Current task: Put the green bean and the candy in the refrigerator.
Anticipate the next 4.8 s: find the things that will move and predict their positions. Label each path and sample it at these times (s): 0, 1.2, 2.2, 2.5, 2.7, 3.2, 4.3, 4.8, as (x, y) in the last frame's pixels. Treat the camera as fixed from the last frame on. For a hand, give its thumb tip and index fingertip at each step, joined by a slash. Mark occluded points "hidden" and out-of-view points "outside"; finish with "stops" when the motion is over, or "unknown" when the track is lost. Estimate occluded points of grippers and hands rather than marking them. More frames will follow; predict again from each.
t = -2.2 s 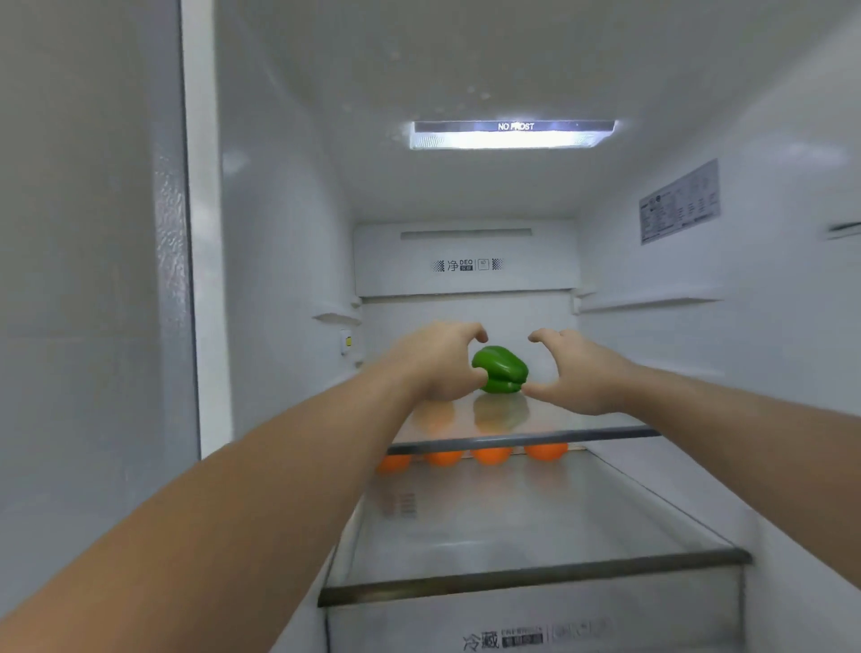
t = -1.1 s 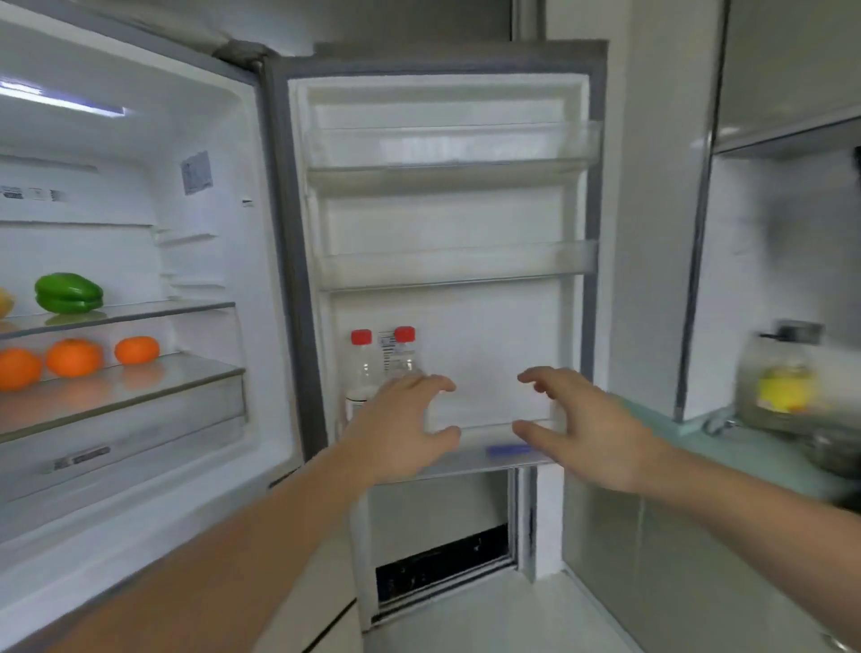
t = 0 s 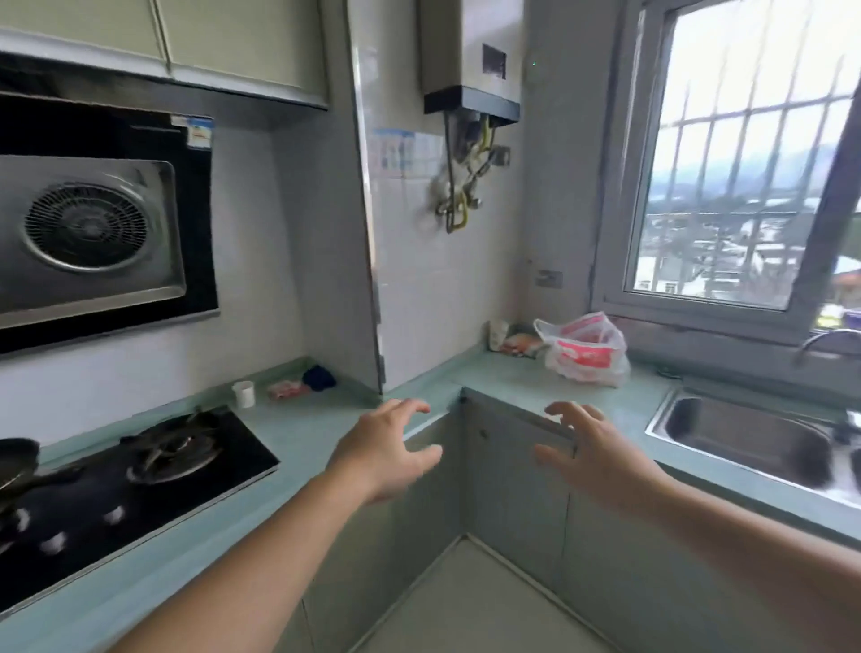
left hand: (442, 443)/(433, 405) (583, 335)/(578, 321) (571, 320)/(571, 315) (575, 332)/(577, 331) (573, 345)/(577, 345) (573, 359)/(572, 357) (581, 356)/(585, 362) (587, 352)/(589, 356)
right hand: (532, 447)/(539, 407) (617, 336)/(625, 318) (604, 314)/(606, 314) (596, 330)/(594, 330) (589, 344)/(586, 346) (592, 363)/(594, 363) (589, 367)/(601, 366) (598, 368)/(609, 370)

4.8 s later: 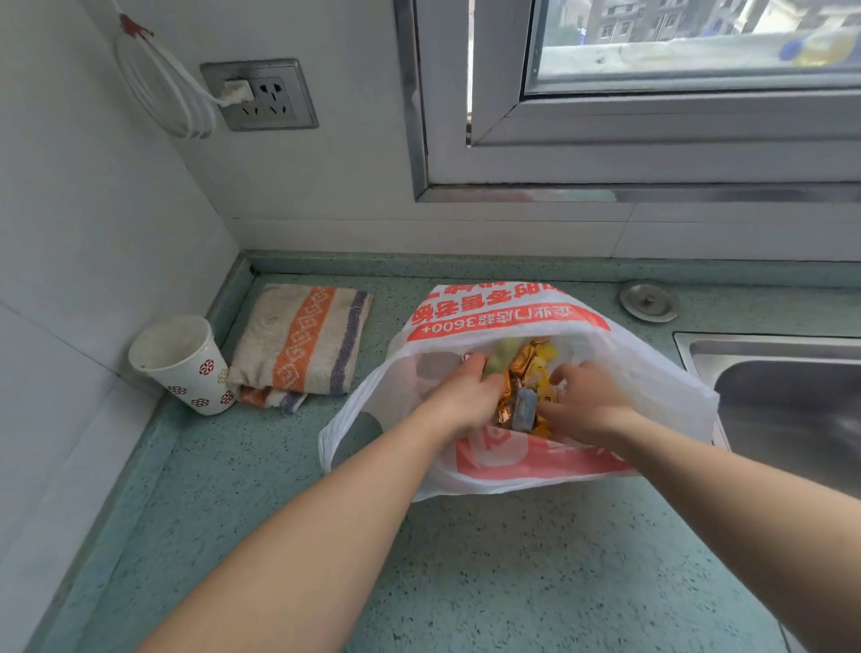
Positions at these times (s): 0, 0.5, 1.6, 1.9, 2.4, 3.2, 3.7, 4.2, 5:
green bean: (498, 361) (492, 366) (544, 306) (754, 409) hidden hidden hidden hidden hidden
yellow wrapped candy: (545, 397) (539, 409) (769, 341) outside hidden hidden hidden hidden hidden
left hand: (495, 371)/(492, 358) (491, 380)/(492, 366) (543, 348)/(540, 345) (742, 451)/(729, 475) unknown
right hand: (535, 402)/(553, 382) (530, 403)/(539, 397) (721, 318)/(712, 363) outside unknown

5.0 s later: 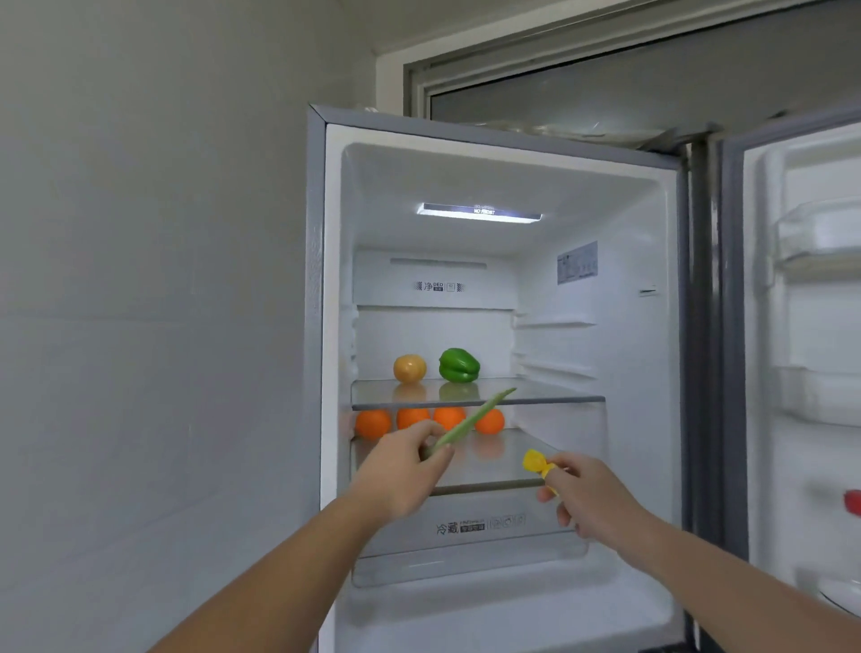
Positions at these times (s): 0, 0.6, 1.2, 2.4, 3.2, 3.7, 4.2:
green bean: (460, 428) (454, 376) (468, 384) (446, 386) (446, 386) (446, 386) hidden
yellow wrapped candy: (545, 469) (524, 436) (532, 399) (717, 430) outside outside outside
left hand: (450, 440)/(455, 444) (453, 375)/(461, 369) (450, 379)/(467, 379) (670, 393)/(682, 370) (858, 350)/outside outside outside
right hand: (546, 469)/(533, 476) (527, 434)/(515, 439) (535, 400)/(522, 400) (716, 434)/(713, 433) outside outside unknown

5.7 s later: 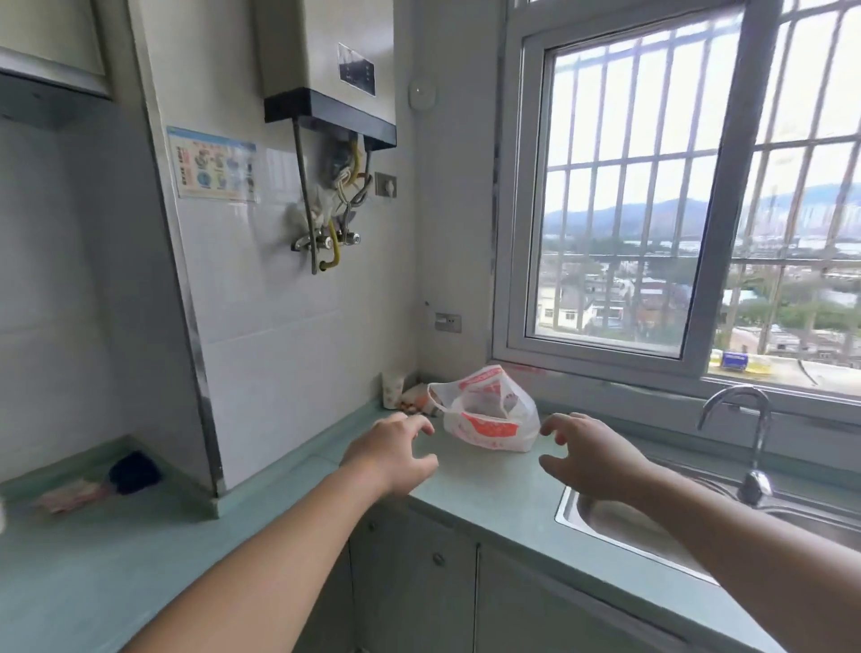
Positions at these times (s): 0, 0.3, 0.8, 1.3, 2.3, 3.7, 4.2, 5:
orange wrapped candy: hidden hidden hidden hidden (493, 435) (727, 401) outside hidden
light blue wrapped candy: hidden hidden hidden (487, 405) (494, 425) (752, 420) hidden hidden
left hand: (436, 451)/(435, 426) (440, 422)/(442, 407) (465, 384)/(467, 379) (479, 394)/(485, 398) (489, 421)/(486, 426) (686, 377)/(672, 387) outside unknown
right hand: (539, 455)/(538, 428) (514, 432)/(519, 415) (518, 399)/(523, 394) (504, 403)/(494, 404) (488, 425)/(489, 432) (734, 403)/(733, 425) unknown

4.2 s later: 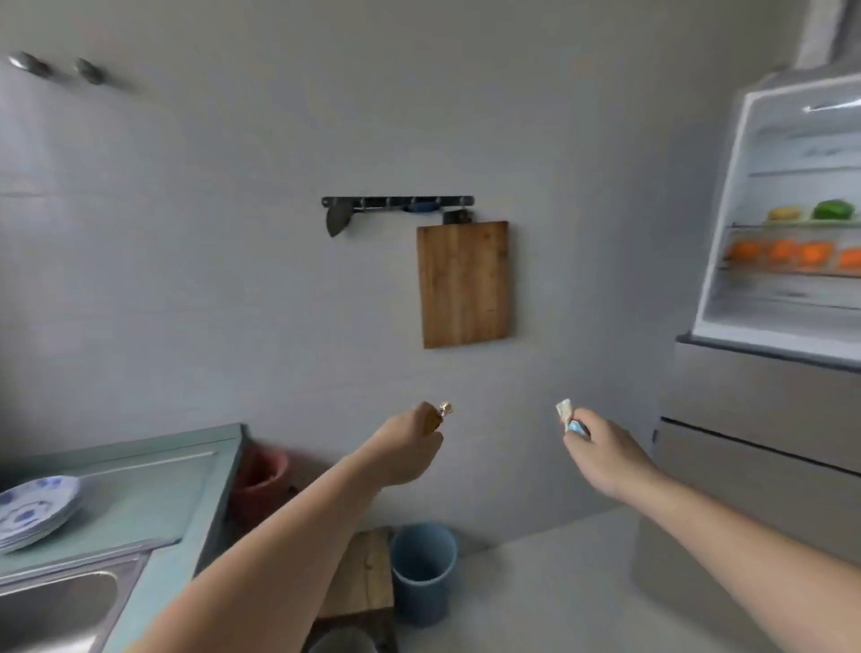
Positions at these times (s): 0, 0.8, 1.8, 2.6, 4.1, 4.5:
orange wrapped candy: (439, 412) outside outside outside outside hidden
light blue wrapped candy: (576, 427) outside outside outside outside hidden
left hand: (434, 431)/(437, 422) outside outside outside outside unknown
right hand: (571, 430)/(581, 443) outside outside outside outside unknown

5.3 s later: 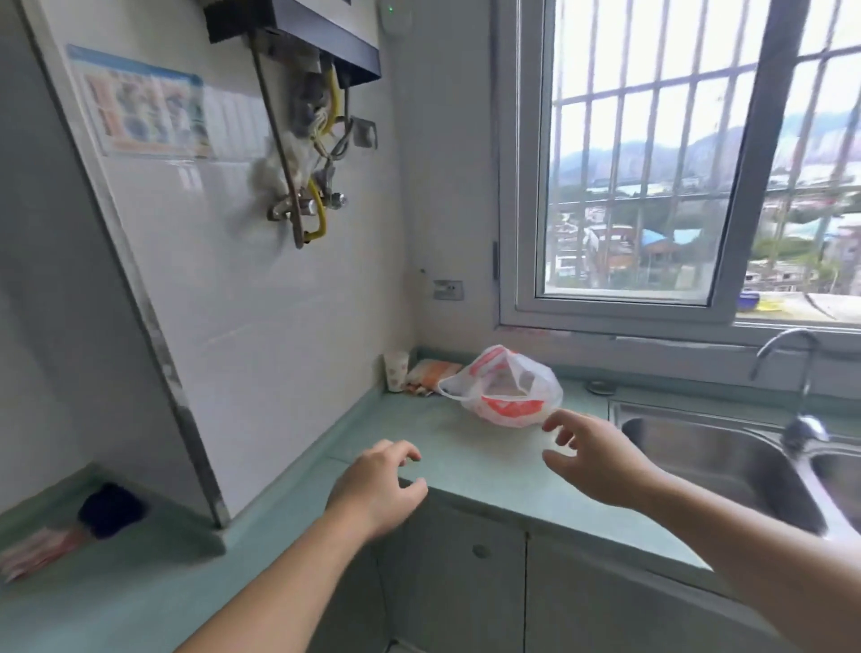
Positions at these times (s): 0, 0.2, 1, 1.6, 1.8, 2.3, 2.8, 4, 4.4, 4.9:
orange wrapped candy: hidden hidden (508, 371) (513, 389) (514, 394) (512, 395) (512, 373) (627, 353) outside hidden
yellow wrapped candy: hidden hidden (528, 401) (528, 401) (530, 399) (530, 401) (543, 368) (701, 358) hidden hidden
left hand: (424, 474)/(423, 454) (452, 450)/(449, 437) (498, 376)/(498, 374) (514, 388)/(510, 391) (517, 394)/(511, 391) (514, 396)/(509, 401) (512, 373)/(512, 377) (630, 352)/(630, 362) outside unknown
right hand: (541, 452)/(541, 432) (550, 426)/(549, 416) (524, 369)/(519, 368) (542, 388)/(537, 378) (539, 393)/(531, 390) (537, 396)/(535, 396) (539, 362)/(535, 367) (703, 352)/(695, 374) unknown

